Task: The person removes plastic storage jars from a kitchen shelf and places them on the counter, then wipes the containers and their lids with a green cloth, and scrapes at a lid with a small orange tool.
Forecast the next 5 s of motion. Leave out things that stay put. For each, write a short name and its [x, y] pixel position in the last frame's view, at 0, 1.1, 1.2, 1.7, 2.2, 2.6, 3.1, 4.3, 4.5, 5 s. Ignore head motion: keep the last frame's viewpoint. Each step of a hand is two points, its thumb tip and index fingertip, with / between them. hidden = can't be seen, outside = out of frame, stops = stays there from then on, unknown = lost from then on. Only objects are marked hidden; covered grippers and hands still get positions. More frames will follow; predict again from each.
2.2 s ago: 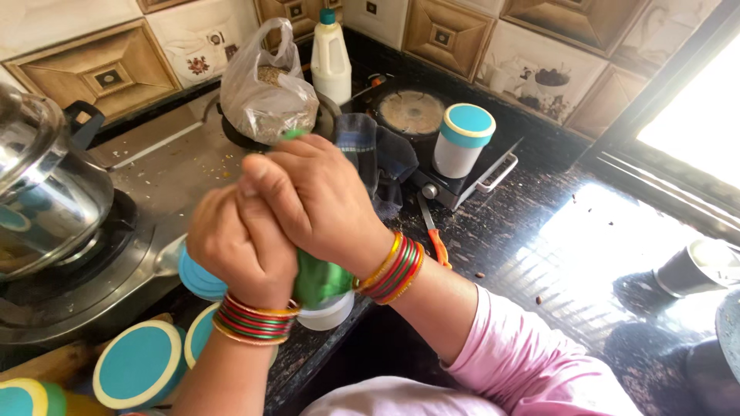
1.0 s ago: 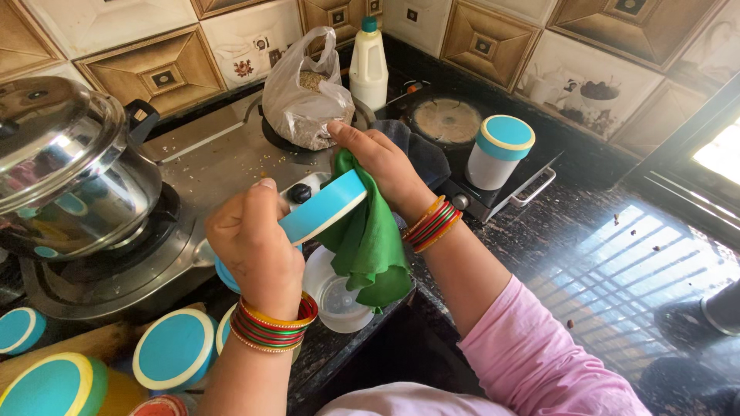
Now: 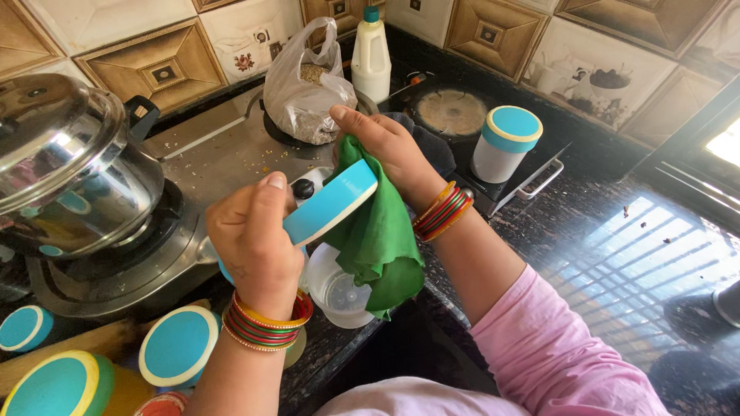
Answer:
blue lid with cream rim: [330, 205] [325, 197] [327, 208] [338, 211] [336, 195] [347, 207] [364, 224] [344, 158] [359, 176] [395, 191]
green cloth: [379, 235] [363, 241] [367, 240] [389, 241] [375, 260] [374, 252] [408, 252] [385, 233] [392, 243] [438, 262]
left hand: [274, 177]/[286, 219] [309, 154]/[308, 195] [296, 163]/[302, 206] [222, 195]/[285, 232] [218, 177]/[279, 203] [346, 176]/[337, 212] [256, 211]/[297, 239] [326, 169]/[347, 157] [358, 184]/[360, 158] [345, 179]/[387, 176]
right hand: [341, 108]/[343, 151] [324, 128]/[340, 159] [328, 129]/[345, 163] [368, 114]/[364, 150] [378, 133]/[370, 163] [355, 137]/[365, 176] [412, 119]/[409, 168] [350, 198]/[354, 154] [390, 151]/[389, 122] [449, 156]/[441, 189]

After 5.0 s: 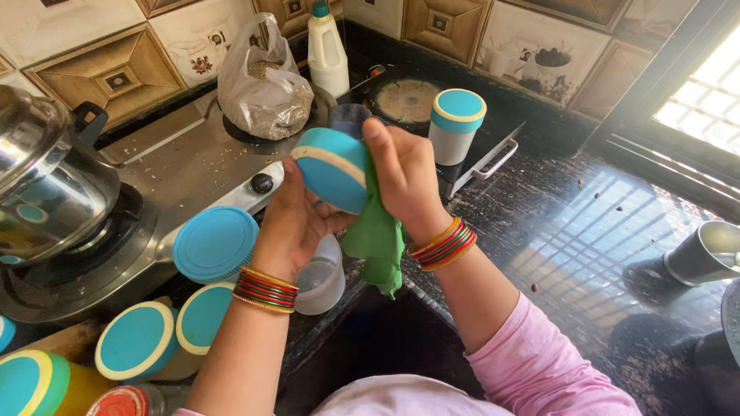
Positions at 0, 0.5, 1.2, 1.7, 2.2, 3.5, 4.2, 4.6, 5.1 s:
blue lid with cream rim: [333, 169] [330, 210] [341, 212] [353, 223] [399, 197] [404, 186] [444, 185] [463, 211] [473, 221]
green cloth: [376, 231] [411, 215] [491, 113] [388, 209] [421, 195] [468, 183] [470, 146] [488, 162] [551, 207]
left hand: [278, 159]/[327, 156] [276, 176]/[331, 176] [294, 178]/[343, 174] [351, 176]/[379, 182] [401, 193]/[400, 148] [366, 157]/[388, 166] [419, 162]/[446, 168] [419, 172]/[442, 178] [493, 240]/[470, 252]
right hand: [372, 128]/[375, 163] [461, 129]/[415, 140] [527, 123]/[510, 102] [385, 263]/[370, 238] [394, 227]/[386, 208] [482, 177]/[461, 169] [453, 146]/[435, 143] [483, 141]/[469, 148] [603, 163]/[558, 163]

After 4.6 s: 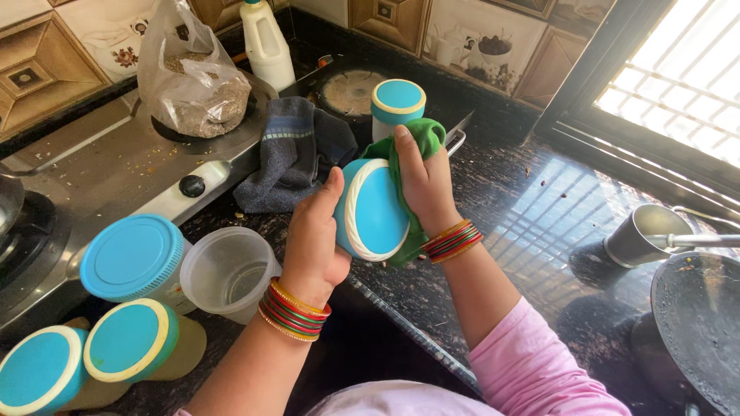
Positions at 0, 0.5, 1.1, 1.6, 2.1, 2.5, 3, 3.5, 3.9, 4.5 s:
blue lid with cream rim: [375, 210] [404, 218] [399, 238] stops
green cloth: [414, 156] [484, 199] [364, 190] [252, 239] [295, 237] [287, 193] [268, 248] [276, 186] [258, 195] [268, 221]
clear plastic jar: [232, 275] [232, 275] [232, 275] [213, 275] [258, 249] [257, 196] [200, 241] [197, 195] [210, 225] [129, 248]
left hand: [333, 170]/[361, 175] [428, 235]/[408, 248] [235, 228]/[229, 217] [201, 261]/[198, 242] [199, 223]/[236, 221] [225, 153]/[250, 140] [192, 154]/[259, 148] [156, 131]/[230, 104] [219, 130]/[264, 128] [150, 162]/[247, 131]
right hand: [405, 134]/[395, 142] [531, 152]/[488, 154] [335, 162]/[338, 168] [275, 274]/[277, 264] [314, 270]/[307, 266] [259, 235]/[237, 215] [249, 237]/[231, 216] [234, 174]/[220, 154] [232, 213]/[224, 206] [218, 206]/[207, 190]

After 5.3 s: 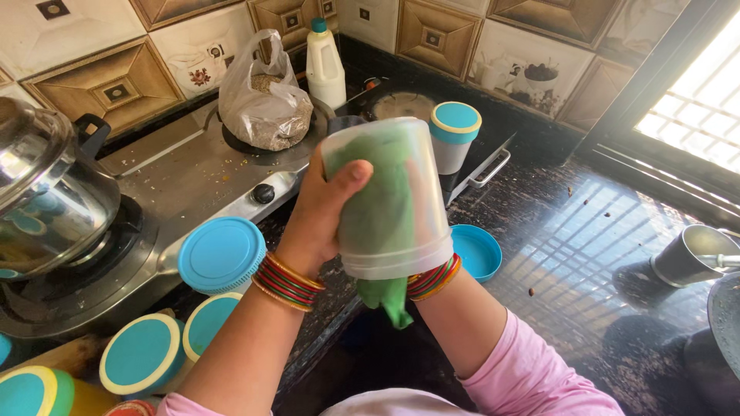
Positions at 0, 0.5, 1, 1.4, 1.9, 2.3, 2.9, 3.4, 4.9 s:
green cloth: [379, 208] [385, 183] [361, 229] [349, 270] [380, 231] [386, 242] [318, 260] [320, 251] [371, 200]
clear plastic jar: [387, 199] [391, 169] [355, 183] [280, 148] [234, 150] [235, 174] [279, 189] [276, 177] [297, 154]
left hand: [357, 166]/[359, 135] [323, 145]/[325, 145] [307, 141]/[351, 138] [202, 131]/[286, 126] [177, 128]/[205, 124] [267, 164]/[200, 123] [325, 231]/[284, 140] [312, 187]/[266, 135] [255, 145]/[287, 136]
right hand: [376, 168]/[355, 147] [396, 146]/[359, 139] [369, 183]/[341, 174] [371, 207]/[348, 200] [369, 229]/[350, 232] [384, 202]/[403, 190] [307, 234]/[282, 183] [346, 182]/[345, 147] [366, 162]/[367, 147]

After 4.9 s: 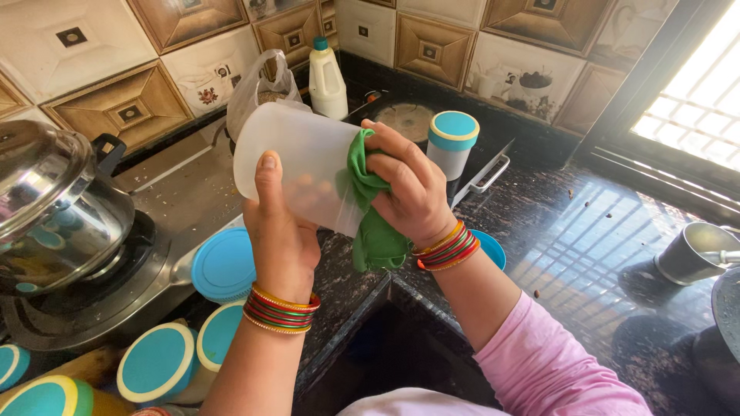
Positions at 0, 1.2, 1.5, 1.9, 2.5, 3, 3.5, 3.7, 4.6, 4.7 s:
blue lid with cream rim: [487, 250] [487, 250] [487, 250] [487, 250] [473, 232] [459, 233] [416, 193] [360, 169] [345, 162] [367, 143]
green cloth: [375, 208] [455, 233] [532, 220] [539, 268] [591, 234] stops
clear plastic jar: [304, 166] [323, 167] [352, 211] [352, 221] [373, 218] stops
left hand: [263, 160]/[294, 150] [252, 201]/[294, 164] [282, 235]/[333, 221] [296, 257]/[339, 243] [304, 281]/[371, 282] [448, 250]/[426, 230] [385, 187]/[390, 205] [306, 169]/[326, 184] [289, 157]/[318, 152] [309, 149]/[342, 144]
right hand: [369, 172]/[370, 158] [374, 235]/[356, 242] [518, 191]/[499, 186] [518, 263]/[528, 246] [477, 263]/[470, 253] [448, 212]/[433, 222] [432, 214]/[431, 203] [415, 207]/[412, 203] [377, 187]/[369, 178] [372, 199]/[355, 181]

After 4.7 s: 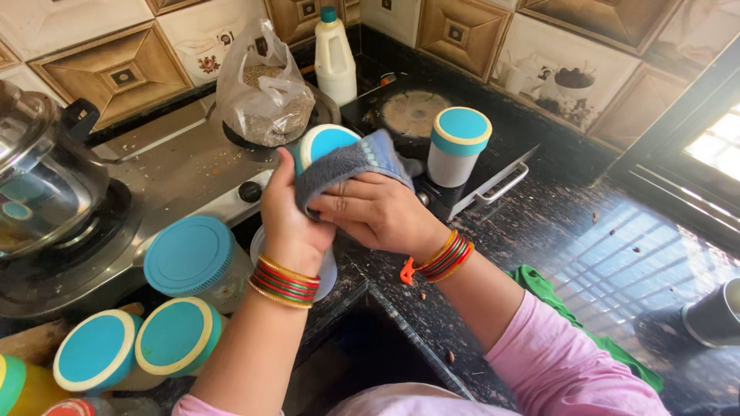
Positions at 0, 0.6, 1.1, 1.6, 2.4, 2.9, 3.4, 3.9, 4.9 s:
blue lid with cream rim: [327, 156] [406, 184] [320, 173] [310, 207] [332, 206] [349, 183] [347, 183] [338, 183] [313, 150]
dark grey towel with blue stripe: [356, 168] [426, 280] [459, 311] stops
small orange-handled knife: [408, 270] [408, 270] [408, 270] [400, 243] [389, 194] [468, 162] [478, 152] [480, 178] [355, 192]
left hand: [277, 148]/[318, 145] [353, 170]/[382, 196] [274, 132]/[304, 135] [286, 168]/[300, 179] [338, 195]/[336, 187] [359, 196]/[363, 180] [357, 197]/[365, 171] [342, 190]/[346, 163] [318, 167]/[303, 144]
right hand: [333, 219]/[313, 197] [468, 118]/[460, 134] [503, 258]/[513, 233] [425, 256]/[419, 241] [411, 215]/[404, 213] [388, 187]/[385, 169] [397, 186]/[387, 168] [404, 188]/[394, 169] [360, 202]/[364, 216]

